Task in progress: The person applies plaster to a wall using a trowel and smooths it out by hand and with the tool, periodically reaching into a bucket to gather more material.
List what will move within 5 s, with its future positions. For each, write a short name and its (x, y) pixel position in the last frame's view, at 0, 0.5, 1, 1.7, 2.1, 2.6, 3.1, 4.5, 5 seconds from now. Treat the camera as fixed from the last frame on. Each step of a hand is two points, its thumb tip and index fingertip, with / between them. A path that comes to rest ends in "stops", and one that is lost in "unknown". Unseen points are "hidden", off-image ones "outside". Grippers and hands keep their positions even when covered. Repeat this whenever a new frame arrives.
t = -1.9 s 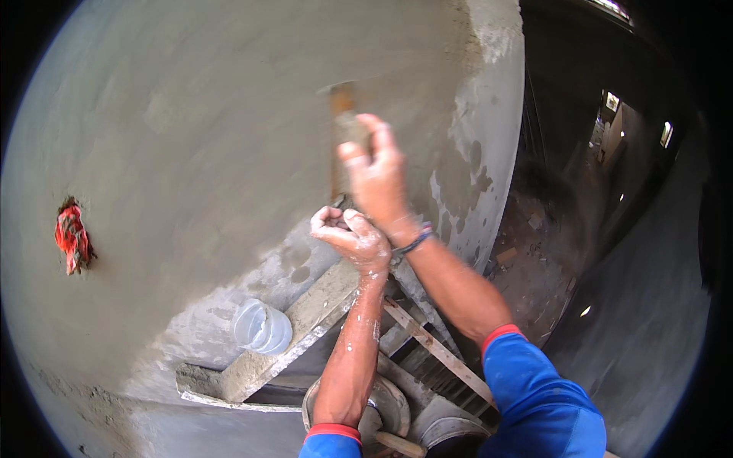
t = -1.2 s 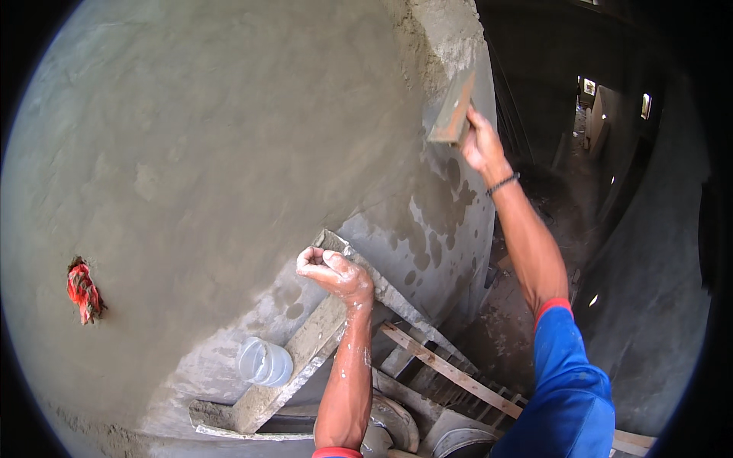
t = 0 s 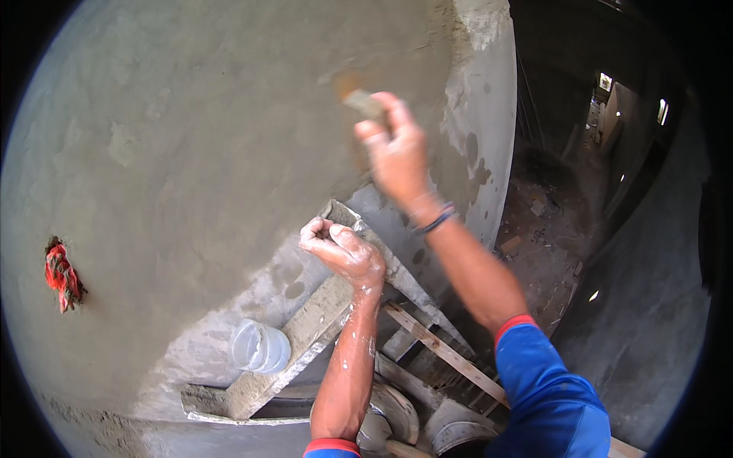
rectangular plastering trowel: (361, 114) (470, 91) (274, 152) (135, 95) (68, 89) (209, 309) (34, 205) (51, 107) (100, 213)
left hand: (330, 228)/(319, 222) (342, 222)/(327, 216) (342, 220)/(325, 222) (370, 204)/(358, 195) (360, 205)/(354, 202) (399, 206)/(379, 192) (377, 207)/(371, 213) (371, 227)/(365, 215) (372, 227)/(368, 215)
right hand: (365, 124)/(378, 96) (470, 80)/(478, 72) (274, 162)/(293, 131) (124, 91)/(152, 49) (74, 94)/(66, 58) (222, 296)/(188, 271) (45, 191)/(23, 170) unknown

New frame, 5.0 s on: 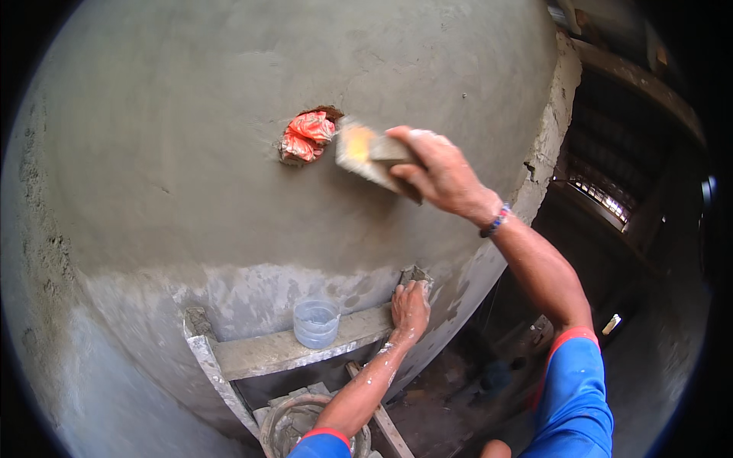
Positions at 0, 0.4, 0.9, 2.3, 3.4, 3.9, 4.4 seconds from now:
rectangular plastering trowel: (378, 158) (404, 115) (417, 49) (368, 148) (479, 114) (404, 199) (361, 229)
right hand: (411, 150)/(408, 117) (423, 119)/(429, 94) (426, 49)/(439, 32) (401, 153)/(397, 123) (478, 119)/(486, 102) (408, 215)/(418, 187) (381, 243)/(386, 213)

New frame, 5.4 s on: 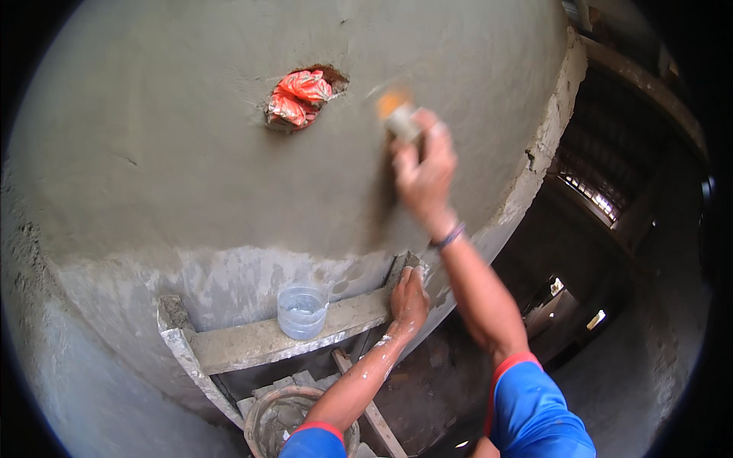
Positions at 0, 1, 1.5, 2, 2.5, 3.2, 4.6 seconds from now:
rectangular plastering trowel: (400, 126) (502, 65) (498, 130) (455, 150) (383, 187) (482, 139) (438, 119)
right hand: (413, 141)/(423, 114) (507, 58)/(511, 44) (505, 114)/(513, 103) (456, 155)/(459, 132) (401, 196)/(387, 174) (487, 137)/(491, 118) (437, 134)/(432, 108)

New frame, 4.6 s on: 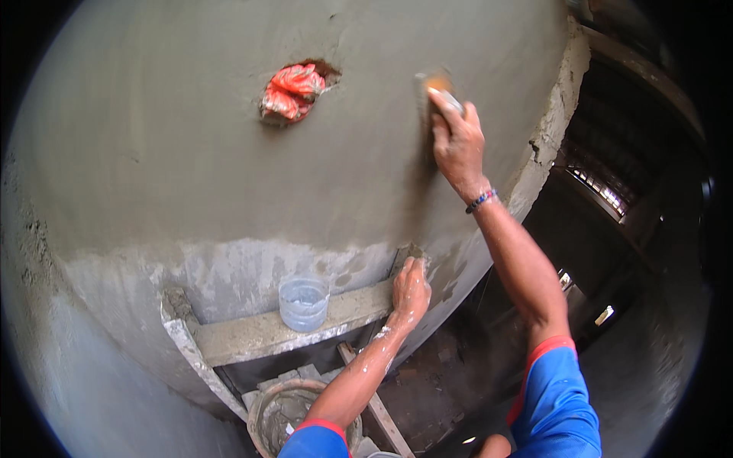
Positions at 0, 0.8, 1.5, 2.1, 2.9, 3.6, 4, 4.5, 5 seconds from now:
rectangular plastering trowel: (438, 109) (488, 21) (414, 50) (422, 12) (461, 98) (493, 90) (500, 65) (496, 74) (413, 171)
right hand: (437, 124)/(431, 97) (492, 11)/outside (428, 49)/(416, 25) (436, 9)/outside (470, 94)/(473, 71) (501, 74)/(503, 58) (509, 52)/(513, 39) (512, 36)/(512, 22) (419, 176)/(419, 150)

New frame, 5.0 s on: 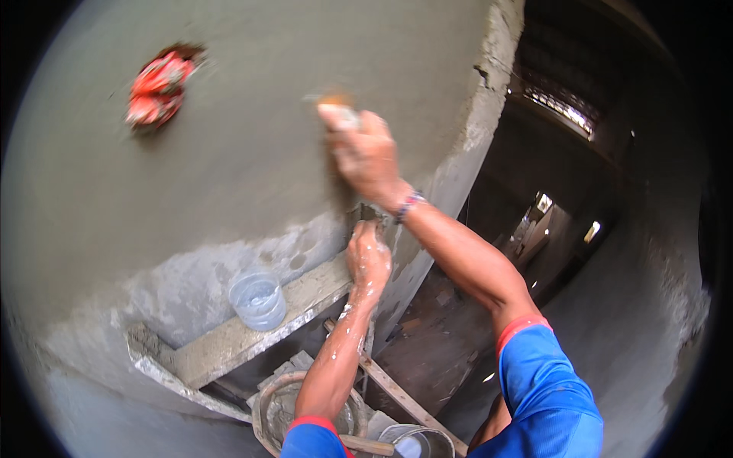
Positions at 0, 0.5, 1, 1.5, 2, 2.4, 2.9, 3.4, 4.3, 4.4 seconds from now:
rectangular plastering trowel: (340, 128) (433, 136) (369, 94) (412, 217) (405, 232) (388, 208) (392, 150) (393, 188) (396, 236) (400, 235)
left hand: (377, 234)/(380, 223) (384, 237)/(385, 226) (373, 235)/(374, 225) (369, 233)/(369, 222) stops
right hand: (350, 132)/(340, 104) (443, 128)/(450, 114) (372, 110)/(365, 81) (410, 207)/(418, 197) (412, 218)/(420, 205) (389, 207)/(397, 188) (395, 168)/(403, 146) (388, 197)/(394, 174) (392, 237)/(394, 218) (398, 237)/(401, 218)

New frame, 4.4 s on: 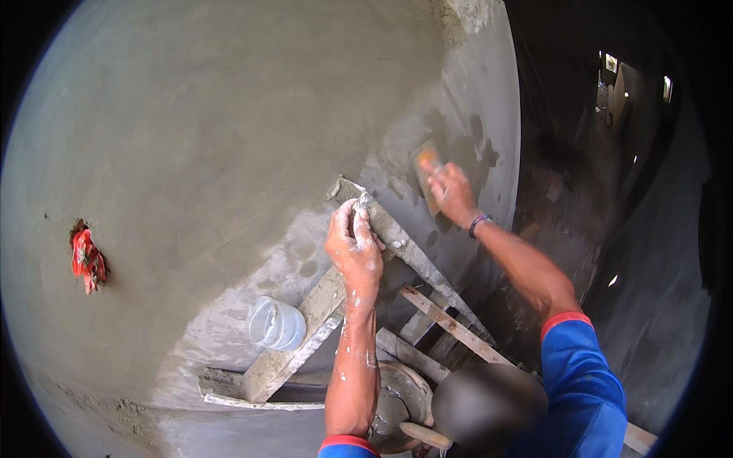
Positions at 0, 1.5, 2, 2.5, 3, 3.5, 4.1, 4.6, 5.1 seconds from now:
rectangular plastering trowel: (429, 177) (347, 80) (366, 109) (426, 174) (422, 198) (409, 94) (424, 83) (431, 51) (410, 89)
right hand: (430, 180)/(420, 158) (354, 86)/(345, 57) (369, 105)/(353, 73) (430, 177)/(422, 153) (422, 199)/(416, 178) (411, 89)/(408, 67) (426, 78)/(427, 59) (433, 47)/(433, 30) (415, 74)/(411, 50)

